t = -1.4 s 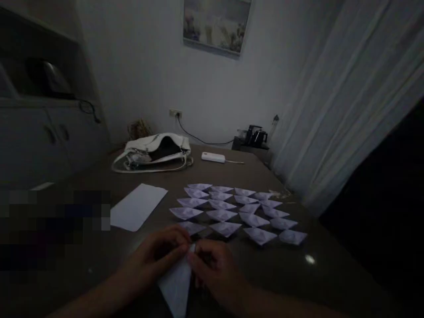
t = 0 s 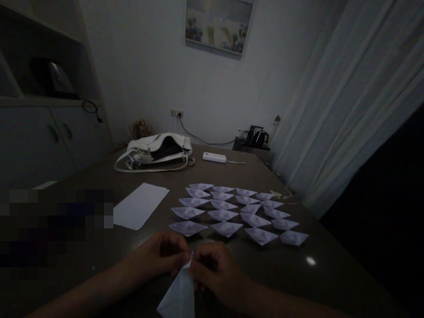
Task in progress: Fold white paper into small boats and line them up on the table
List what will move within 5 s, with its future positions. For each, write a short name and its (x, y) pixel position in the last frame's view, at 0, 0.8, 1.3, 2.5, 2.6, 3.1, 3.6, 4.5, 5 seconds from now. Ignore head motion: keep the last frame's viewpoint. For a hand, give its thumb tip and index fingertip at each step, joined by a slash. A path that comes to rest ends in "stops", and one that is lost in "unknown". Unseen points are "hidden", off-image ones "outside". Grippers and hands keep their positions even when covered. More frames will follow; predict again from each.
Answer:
folded white paper: (181, 293) (188, 291) (185, 244) (187, 251) (186, 250) (188, 250) (189, 252) (190, 244) (188, 249)
left hand: (195, 262)/(185, 264) (196, 255)/(188, 264) (180, 221)/(174, 236) (187, 229)/(181, 248) (187, 228)/(181, 248) (180, 222)/(160, 257) (175, 219)/(160, 262) (185, 226)/(170, 260) (183, 227)/(168, 266)
right hand: (185, 265)/(192, 277) (189, 262)/(197, 268) (195, 246)/(191, 264) (200, 233)/(202, 257) (201, 233)/(203, 257) (209, 226)/(206, 259) (210, 227)/(207, 258) (214, 222)/(209, 256) (204, 233)/(204, 263)

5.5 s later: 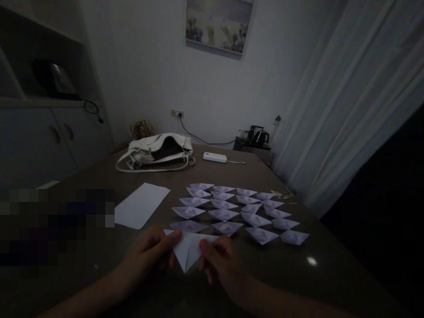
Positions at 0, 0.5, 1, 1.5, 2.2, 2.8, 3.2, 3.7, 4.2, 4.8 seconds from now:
folded white paper: (188, 248) (186, 234) (191, 250) (197, 248) (196, 245) (200, 251) (203, 260) (203, 268) (203, 274) (203, 273)
left hand: (183, 228)/(169, 270) (180, 230)/(174, 254) (191, 275)/(204, 239) (191, 257)/(198, 240) (186, 250)/(194, 236) (187, 243)/(198, 230) (191, 259)/(202, 243) (195, 279)/(203, 249) (196, 285)/(202, 259) (195, 275)/(199, 258)
right hand: (201, 238)/(200, 267) (199, 246)/(194, 268) (199, 244)/(195, 246) (196, 254)/(193, 254) (190, 255)/(190, 260) (199, 238)/(197, 239) (192, 258)/(205, 240) (192, 262)/(200, 248) (188, 264)/(197, 267) (188, 267)/(196, 263)

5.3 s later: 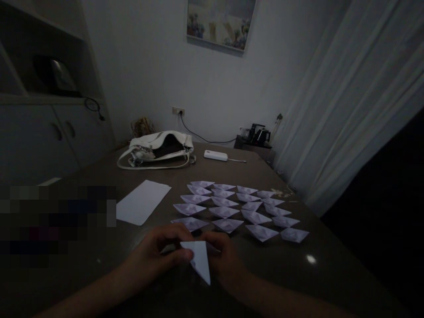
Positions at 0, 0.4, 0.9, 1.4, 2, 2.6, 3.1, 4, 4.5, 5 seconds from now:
folded white paper: (200, 258) (194, 241) (191, 234) (193, 245) (192, 255) (185, 268) (188, 272) (193, 256) (195, 260) (196, 269)
left hand: (194, 252)/(195, 252) (193, 237)/(189, 243) (192, 230)/(185, 236) (197, 245)/(196, 239) (197, 241)/(192, 247) (194, 241)/(193, 242) (194, 242)/(188, 250) (188, 245)/(192, 251) (189, 249)/(192, 255) (191, 256)/(187, 258)
right hand: (190, 257)/(197, 256) (191, 246)/(189, 248) (190, 252)/(189, 246) (201, 235)/(193, 239) (196, 237)/(194, 248) (191, 245)/(191, 262) (186, 260)/(191, 259) (197, 239)/(196, 248) (197, 240)/(201, 250) (199, 244)/(202, 245)

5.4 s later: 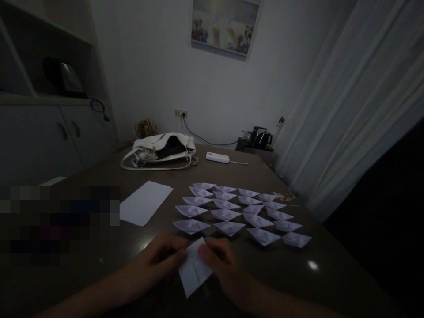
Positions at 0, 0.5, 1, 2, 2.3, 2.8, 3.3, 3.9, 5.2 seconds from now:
folded white paper: (195, 269) (196, 270) (193, 249) (196, 240) (202, 245) (194, 251) (195, 256) (192, 269) (191, 243)
left hand: (192, 253)/(188, 259) (191, 254)/(189, 256) (188, 239)/(185, 257) (191, 233)/(186, 252) (195, 244)/(195, 260) (194, 255)/(186, 267) (197, 249)/(185, 277) (197, 254)/(181, 281) (197, 239)/(187, 264)
right hand: (200, 246)/(198, 255) (195, 257)/(196, 267) (191, 256)/(191, 279) (191, 264)/(194, 299) (192, 260)/(186, 284) (194, 260)/(189, 300) (199, 249)/(193, 293) (204, 242)/(202, 279) (197, 249)/(198, 281)

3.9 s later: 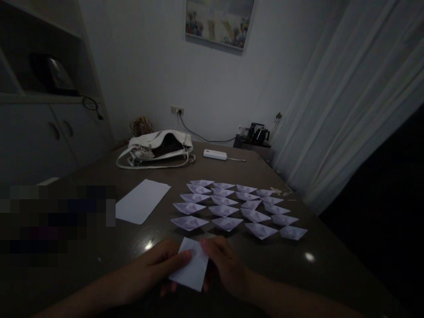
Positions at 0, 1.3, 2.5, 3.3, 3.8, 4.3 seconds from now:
folded white paper: (191, 264) (190, 239) (194, 239) (193, 237) (191, 244) (191, 253)
left hand: (196, 250)/(180, 276) (195, 235)/(186, 260) (195, 259)/(194, 237) (192, 249)/(195, 237) (192, 242)/(193, 245) (192, 238)/(199, 221)
right hand: (202, 238)/(201, 274) (195, 245)/(197, 276) (210, 227)/(207, 252) (204, 237)/(205, 226) (196, 248)/(199, 240) (197, 243)/(206, 249)

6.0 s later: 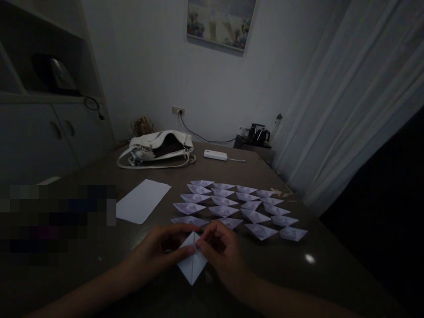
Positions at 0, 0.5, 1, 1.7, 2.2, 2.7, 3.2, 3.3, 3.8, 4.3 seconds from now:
folded white paper: (192, 259) (192, 259) (189, 244) (188, 242) (188, 242) (188, 244) (189, 251) (189, 254) (190, 263) (195, 258)
left hand: (195, 247)/(199, 231) (196, 245)/(200, 231) (192, 231)/(193, 218) (191, 231)/(193, 219) (190, 231)/(192, 217) (191, 232)/(193, 219) (192, 237)/(198, 222) (192, 240)/(198, 224) (194, 248)/(201, 232) (194, 236)/(197, 242)
right hand: (196, 242)/(202, 242) (197, 242)/(203, 242) (202, 229)/(203, 242) (203, 229)/(203, 240) (204, 228)/(204, 240) (202, 231)/(203, 240) (199, 234)/(201, 245) (197, 235)/(201, 248) (193, 241)/(198, 254) (199, 237)/(207, 252)

